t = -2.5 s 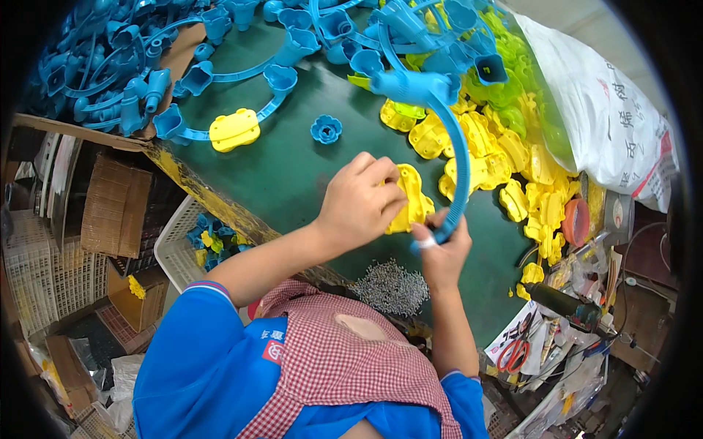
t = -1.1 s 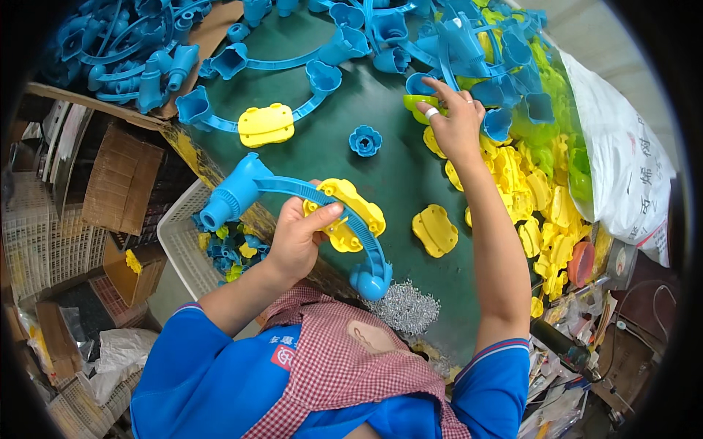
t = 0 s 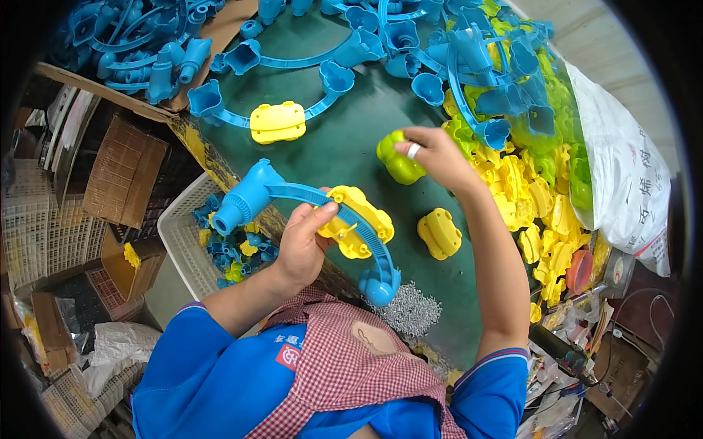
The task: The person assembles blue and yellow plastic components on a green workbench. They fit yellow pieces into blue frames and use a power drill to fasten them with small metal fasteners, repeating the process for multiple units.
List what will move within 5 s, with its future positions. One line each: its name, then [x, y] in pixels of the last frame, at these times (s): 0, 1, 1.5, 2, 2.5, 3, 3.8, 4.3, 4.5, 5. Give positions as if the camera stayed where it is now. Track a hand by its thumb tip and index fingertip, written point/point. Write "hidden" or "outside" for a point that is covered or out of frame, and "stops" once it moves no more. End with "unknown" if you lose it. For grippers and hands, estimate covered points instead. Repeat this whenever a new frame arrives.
blue curved plastic frame: [338, 209] [343, 187] [323, 196] [329, 187] [320, 173] [313, 176] [255, 143] stops
yellow plastic base plate: [357, 222] [356, 206] [340, 190] [347, 177] [344, 168] [323, 190] [292, 139] stops
lime green plastic shell: [400, 157] [388, 207] [372, 214] [370, 207] [363, 194] [361, 199] hidden hidden hidden hidden
blue curved plastic frame: [456, 93] [456, 93] [456, 93] [456, 93] [456, 93] [456, 93] [493, 74] [545, 169] [510, 181] [449, 192]
yellow plastic base plate: hidden hidden hidden hidden hidden hidden [441, 164] [441, 162] [425, 163] [417, 206]
left hand: [330, 202]/[340, 191] [368, 202]/[376, 189] [348, 196]/[360, 185] [354, 181]/[371, 193] [346, 174]/[362, 184] [342, 181]/[358, 185] [412, 197]/[422, 180] [430, 159]/[423, 135] [424, 178]/[422, 166] [415, 203]/[412, 177]
right hand: [397, 142]/[401, 133] [382, 241]/[407, 187] [370, 259]/[389, 184] [398, 213]/[384, 185] [355, 227]/[379, 174] [356, 242]/[377, 176] [485, 93]/[492, 93] [521, 215]/[510, 212] [475, 228]/[476, 231] [434, 253]/[428, 258]

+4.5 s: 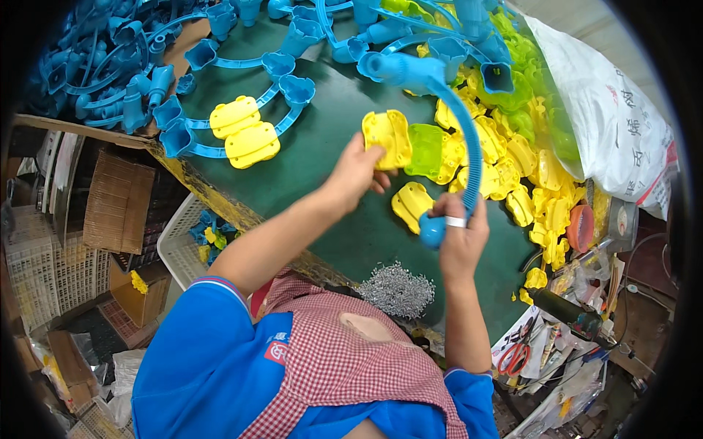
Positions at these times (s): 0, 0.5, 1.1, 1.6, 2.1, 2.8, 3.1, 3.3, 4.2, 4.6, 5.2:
blue curved plastic frame: [470, 137] [403, 161] [324, 198] [313, 190] [309, 192] [259, 210] [230, 173] stops
yellow plastic base plate: [387, 139] [375, 181] [335, 209] [340, 205] [362, 181] [297, 216] [266, 160] stops
lime green plastic shell: [424, 150] [424, 150] [405, 148] [366, 201] [354, 211] hidden hidden hidden hidden hidden hidden
blue curved plastic frame: hidden hidden hidden hidden hidden [410, 20] [410, 20] [422, 26] [491, 177] [487, 167] [401, 177]
yellow plastic base plate: [412, 205] [412, 205] [412, 205] [412, 205] [412, 205] [412, 205] [412, 205] [412, 205] [418, 203] [411, 218] [403, 185]
left hand: [388, 155]/[387, 144] [373, 179]/[369, 154] [321, 198]/[326, 179] [317, 183]/[340, 173] [317, 184]/[346, 174] [275, 210]/[279, 187] [250, 207]/[226, 194] [325, 222]/[323, 203] [411, 220]/[416, 188] [405, 216]/[408, 185] [399, 185]/[393, 152]
right hand: [446, 194]/[449, 198] [404, 226]/[401, 233] [399, 177]/[402, 150] [381, 231]/[401, 191] [374, 238]/[398, 198] [349, 233]/[339, 205] [439, 53]/[435, 40] [439, 32]/[439, 21] [471, 231]/[465, 230] [432, 228]/[451, 235] [409, 237]/[407, 245]

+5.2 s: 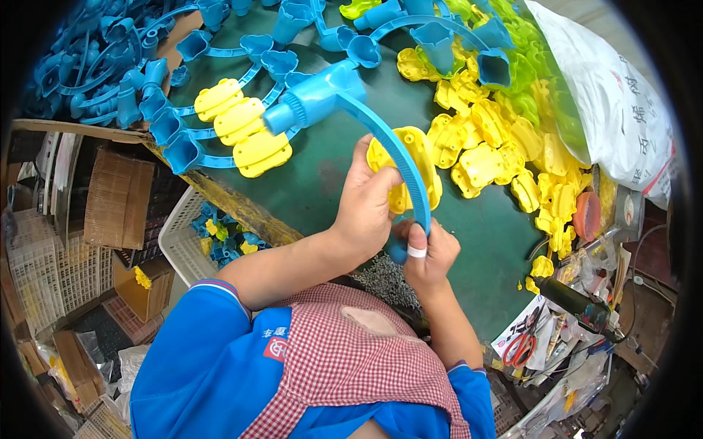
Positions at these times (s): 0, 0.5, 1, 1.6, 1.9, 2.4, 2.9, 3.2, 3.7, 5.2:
blue curved plastic frame: [402, 159] [372, 155] [355, 172] [346, 178] [338, 189] [328, 171] [321, 165] [278, 206] [243, 174] [243, 174]
yellow plastic base plate: [404, 168] [384, 167] [367, 179] [352, 182] [346, 194] [353, 163] [333, 180] [320, 223] [276, 165] [276, 165]
lime green plastic shell: hidden hidden hidden [462, 59] [405, 161] [373, 198] [376, 179] hidden hidden hidden
blue curved plastic frame: hidden hidden hidden hidden hidden hidden hidden hidden outside [471, 146]
yellow plastic base plate: [445, 140] [445, 140] [445, 140] [445, 140] [445, 140] [445, 140] [445, 140] [445, 140] [445, 140] [414, 170]
left hand: [399, 167]/[393, 134] [376, 180]/[363, 135] [356, 177]/[359, 158] [330, 176]/[341, 161] [320, 186]/[331, 174] [329, 172]/[342, 157] [353, 180]/[352, 152] [292, 207]/[310, 194] [270, 205]/[256, 190] [420, 166]/[417, 157]
right hand: [411, 223]/[410, 231] [400, 220]/[388, 239] [434, 62]/[434, 58] [435, 60]/[441, 58] [406, 141]/[409, 126] [393, 217]/[407, 172] [372, 221]/[398, 162] [356, 235]/[332, 237] [467, 36]/[466, 20] [458, 217]/[450, 222]

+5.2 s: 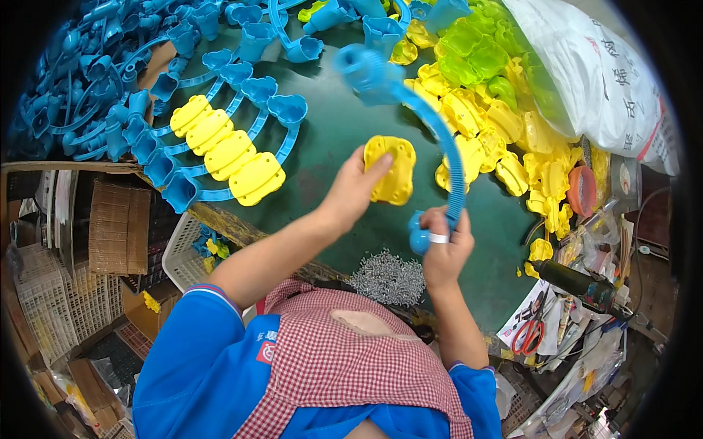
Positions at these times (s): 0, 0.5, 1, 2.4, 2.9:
blue curved plastic frame: [445, 137] [377, 154] [363, 188] [354, 175] [331, 177]
yellow plastic base plate: [389, 169] [378, 182] [372, 199] [367, 187] [377, 195]
lime green plastic shell: hidden hidden [477, 67] [400, 197] hidden
left hand: [396, 164]/[394, 156] [376, 176]/[365, 142] [358, 194]/[363, 176] [382, 199]/[377, 167] [352, 178]/[357, 159]
right hand: [440, 211]/[434, 217] [384, 220]/[387, 222] [466, 84]/[465, 60] [398, 232]/[430, 176] [445, 253]/[456, 235]

